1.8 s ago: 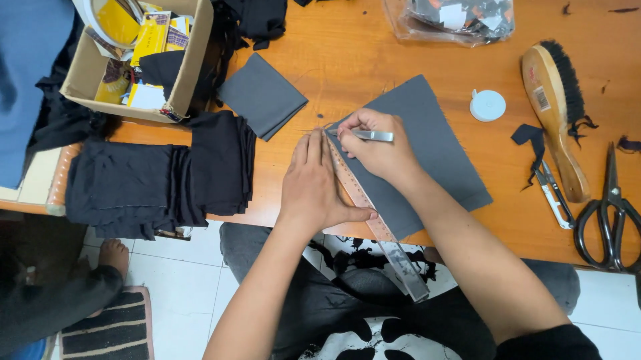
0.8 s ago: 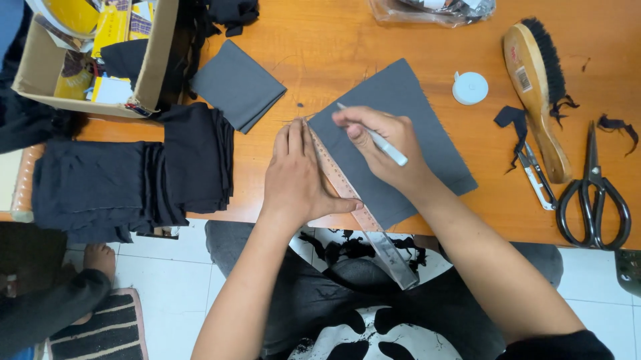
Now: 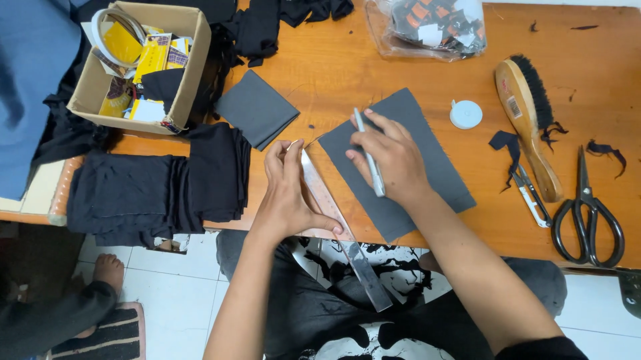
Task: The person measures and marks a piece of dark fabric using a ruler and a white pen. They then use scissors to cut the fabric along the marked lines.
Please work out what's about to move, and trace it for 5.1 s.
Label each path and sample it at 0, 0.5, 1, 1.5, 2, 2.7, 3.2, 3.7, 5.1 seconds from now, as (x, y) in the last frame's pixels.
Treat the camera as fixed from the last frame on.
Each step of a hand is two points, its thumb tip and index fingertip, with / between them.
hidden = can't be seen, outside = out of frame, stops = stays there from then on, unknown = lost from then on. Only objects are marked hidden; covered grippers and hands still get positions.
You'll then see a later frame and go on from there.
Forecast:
dark gray fabric piece: (411, 155) (411, 155) (411, 155) (396, 174) (409, 168) (409, 168) (409, 168) (409, 168) (383, 184)
clear plastic ruler: (340, 228) (350, 230) (426, 224) (505, 217) (412, 198) (413, 191) (409, 192) (411, 193) (463, 263)
white pen: (369, 152) (383, 303) (470, 318) (549, 325) (484, 311) (445, 300) (440, 302) (439, 302) (613, 245)
left hand: (345, 237)/(302, 141) (350, 238)/(310, 147) (340, 189)/(322, 146) (364, 233)/(375, 203) (400, 175)/(375, 134) (406, 171)/(384, 132) (408, 173)/(391, 135) (405, 173)/(389, 135) (369, 183)/(379, 154)
right hand: (349, 150)/(352, 143) (354, 298)/(377, 301) (443, 305)/(447, 320) (513, 313)/(539, 323) (436, 299)/(470, 296) (425, 280)/(433, 286) (414, 277)/(432, 290) (420, 276)/(428, 285) (541, 232)/(595, 240)

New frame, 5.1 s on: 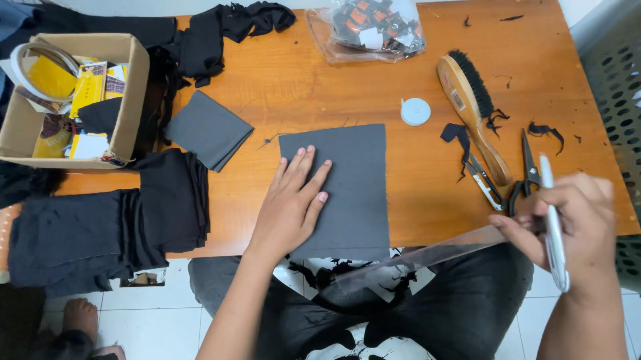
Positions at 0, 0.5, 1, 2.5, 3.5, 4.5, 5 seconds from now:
dark gray fabric piece: (335, 192) (337, 179) stops
clear plastic ruler: (426, 257) (362, 227) (365, 202) (371, 192) stops
white pen: (553, 222) (423, 279) (379, 313) (384, 296) stops
left hand: (324, 192)/(330, 162) (366, 244)/(364, 233) (359, 188)/(341, 165) (373, 183)/(371, 142) stops
right hand: (491, 218)/(537, 219) (377, 312)/(413, 283) (364, 296)/(372, 303) (372, 287)/(375, 289) stops

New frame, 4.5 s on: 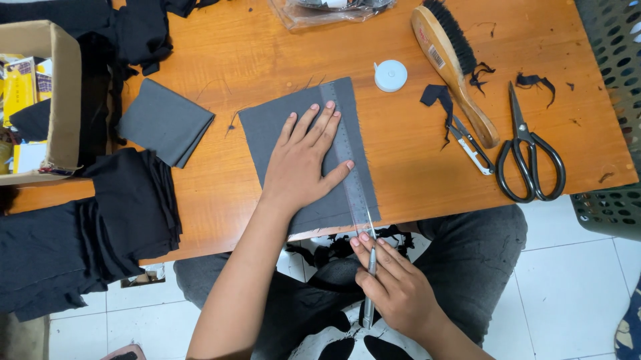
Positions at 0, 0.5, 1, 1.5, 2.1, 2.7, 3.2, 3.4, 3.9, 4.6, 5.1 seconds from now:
clear plastic ruler: (350, 172) (350, 172) (351, 177) (353, 178) (356, 180) (356, 179) (355, 179) (354, 178) (354, 176) (355, 179) (359, 181)
white pen: (371, 283) (371, 284) (400, 290) (398, 107) (368, 74) (366, 68) (385, 132) (396, 168) (412, 229) (384, 112) (354, 42)
left hand: (351, 162)/(339, 112) (350, 161)/(339, 113) (350, 161)/(338, 112) (348, 156)/(340, 114) (346, 161)/(335, 107) (346, 160)/(335, 104) (338, 153)/(336, 113) (338, 156)/(334, 111) (339, 153)/(334, 106) (333, 154)/(331, 110) (341, 159)/(338, 117)
right hand: (357, 270)/(362, 277) (358, 272)/(362, 277) (373, 300)/(387, 275) (370, 104)/(366, 98) (352, 81)/(347, 86) (347, 75)/(348, 85) (361, 130)/(366, 139) (367, 160)/(375, 172) (380, 218)/(387, 229) (366, 126)/(369, 136) (334, 52)/(340, 63)

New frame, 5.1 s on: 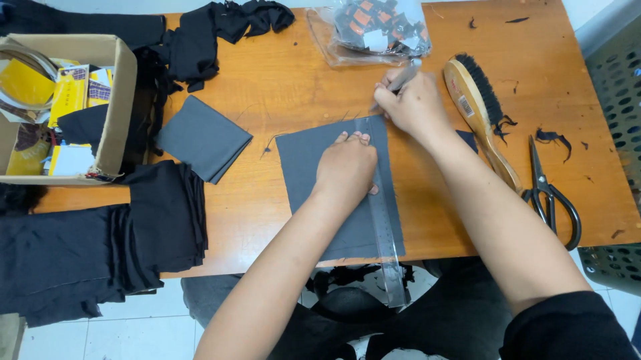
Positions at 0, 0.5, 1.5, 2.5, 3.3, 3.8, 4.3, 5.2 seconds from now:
dark gray fabric piece: (340, 190) (340, 190) (319, 197) (329, 229) (328, 216) (328, 216) (328, 216) (320, 222)
clear plastic ruler: (380, 212) (382, 211) (421, 156) stops
white pen: (396, 85) (412, 225) (403, 252) (425, 275) (423, 275) (422, 274) (480, 241) (478, 194)
left hand: (367, 189)/(368, 150) (376, 190)/(369, 149) (279, 238)/(272, 210) (286, 299)/(276, 290) (276, 297)/(264, 273) (274, 290)/(263, 268) (276, 299)/(264, 272) (309, 278)/(325, 255)
right hand: (376, 92)/(380, 102) (389, 218)/(393, 211) (387, 252)/(395, 248) (409, 265)/(410, 260) (406, 264)/(411, 264) (407, 263)/(411, 263) (456, 236)/(472, 231) (462, 199)/(471, 181)

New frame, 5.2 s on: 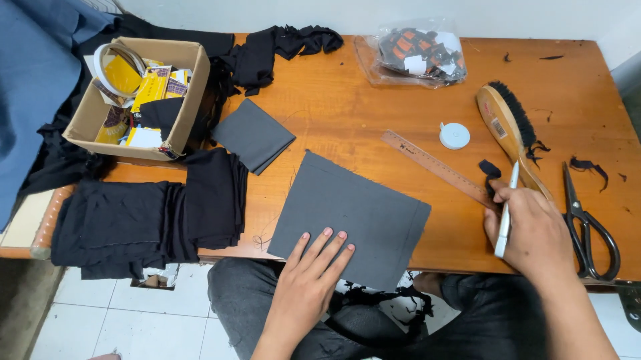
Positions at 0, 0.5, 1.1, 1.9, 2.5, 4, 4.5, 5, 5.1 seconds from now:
clear plastic ruler: (449, 174) (449, 172) (393, 192) (388, 203) (383, 204) (375, 199) stops
white pen: (507, 210) (480, 192) (443, 235) (460, 236) (451, 237) (457, 232) (454, 233) stops
left hand: (334, 267)/(353, 246) (340, 279)/(351, 247) (362, 298)/(354, 244) (365, 232)/(351, 179) (366, 230)/(351, 182) (366, 232)/(345, 183) stops
right hand: (490, 214)/(500, 197) (476, 193)/(483, 188) (429, 217)/(422, 204) (432, 230)/(449, 232) (434, 227)/(438, 233) (431, 226)/(444, 222) (431, 226)/(438, 222) stops

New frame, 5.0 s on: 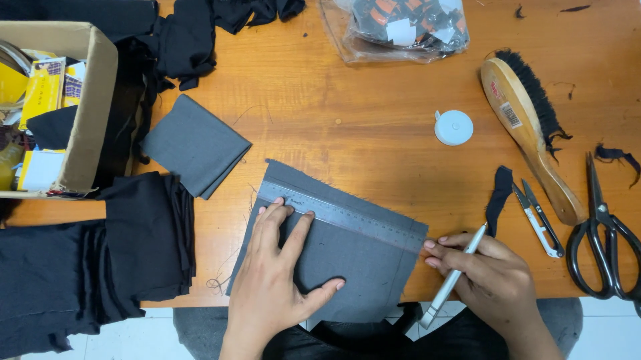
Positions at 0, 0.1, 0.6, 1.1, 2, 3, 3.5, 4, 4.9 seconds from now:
clear plastic ruler: (355, 221) (355, 221) (355, 223) (355, 219) (353, 218) (352, 218) (354, 218) (360, 226) (340, 221)
white pen: (454, 276) (454, 276) (452, 276) (452, 270) (452, 269) (451, 271) (453, 270) (521, 254) (299, 158)
left hand: (344, 279)/(310, 215) (343, 278)/(311, 216) (343, 280)/(310, 218) (343, 278)/(310, 214) (343, 277)/(311, 213) (338, 273)/(309, 213) (353, 292)/(332, 218) (374, 298)/(336, 219) (358, 299)/(327, 222)
right hand: (428, 262)/(433, 259) (427, 261)/(432, 260) (427, 262)/(432, 259) (429, 258)/(430, 254) (429, 258)/(432, 257) (425, 261)/(431, 259) (426, 259)/(430, 256) (510, 249)/(454, 222) (268, 171)/(276, 179)

